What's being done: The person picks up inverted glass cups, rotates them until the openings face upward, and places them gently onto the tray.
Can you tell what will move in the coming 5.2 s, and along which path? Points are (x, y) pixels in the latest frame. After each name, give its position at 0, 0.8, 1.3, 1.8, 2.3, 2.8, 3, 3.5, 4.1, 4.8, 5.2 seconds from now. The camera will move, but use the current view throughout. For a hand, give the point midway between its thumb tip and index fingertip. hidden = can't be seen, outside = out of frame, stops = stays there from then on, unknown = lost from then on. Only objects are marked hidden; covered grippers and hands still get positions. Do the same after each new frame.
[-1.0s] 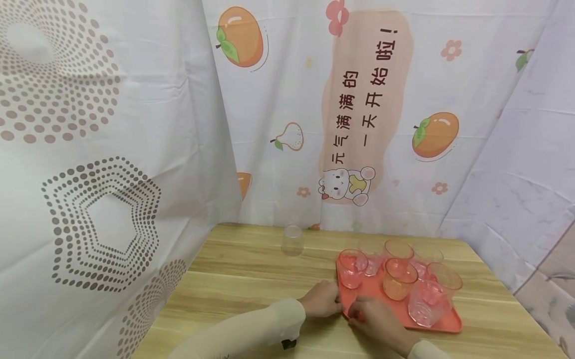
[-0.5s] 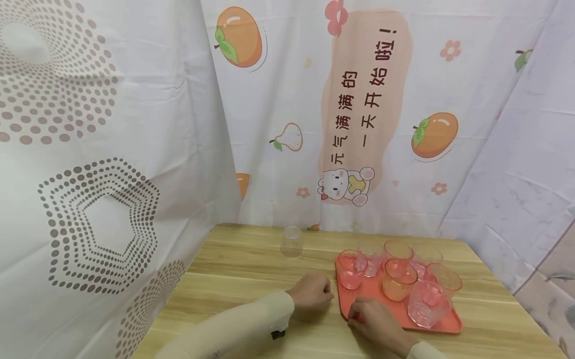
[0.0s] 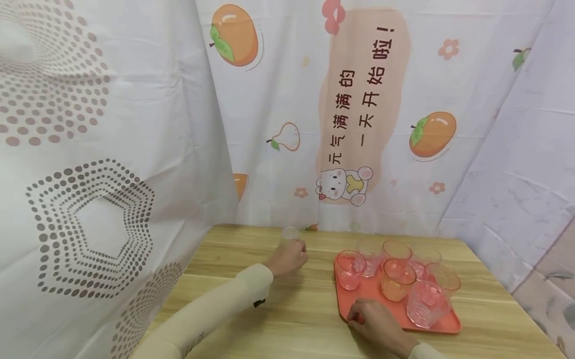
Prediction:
clear glass cup: (290, 237) (290, 237) (292, 238) (293, 238) (288, 243) (288, 249) (290, 256) (292, 266) (295, 275) (302, 282) (310, 286)
left hand: (304, 257) (289, 235) (290, 236) (291, 236) (288, 243) (289, 245) (291, 249) (294, 257) (297, 265) (298, 269) (299, 274)
right hand: (348, 328) (348, 326) (348, 326) (348, 326) (348, 327) (348, 328) (349, 328) (349, 328) (348, 328) (337, 317) (329, 305)

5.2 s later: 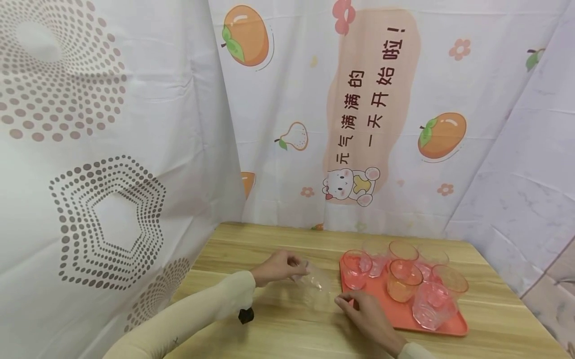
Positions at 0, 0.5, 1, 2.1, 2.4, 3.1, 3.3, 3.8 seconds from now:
clear glass cup: (316, 284) (321, 286) (325, 286) (357, 296) (362, 298) (369, 299) (371, 298) (374, 297)
left hand: (305, 273) (306, 279) (310, 295) (329, 315) (334, 316) (342, 320) stops
right hand: (334, 304) (334, 293) (335, 295) (366, 302) (370, 305) (374, 307) stops

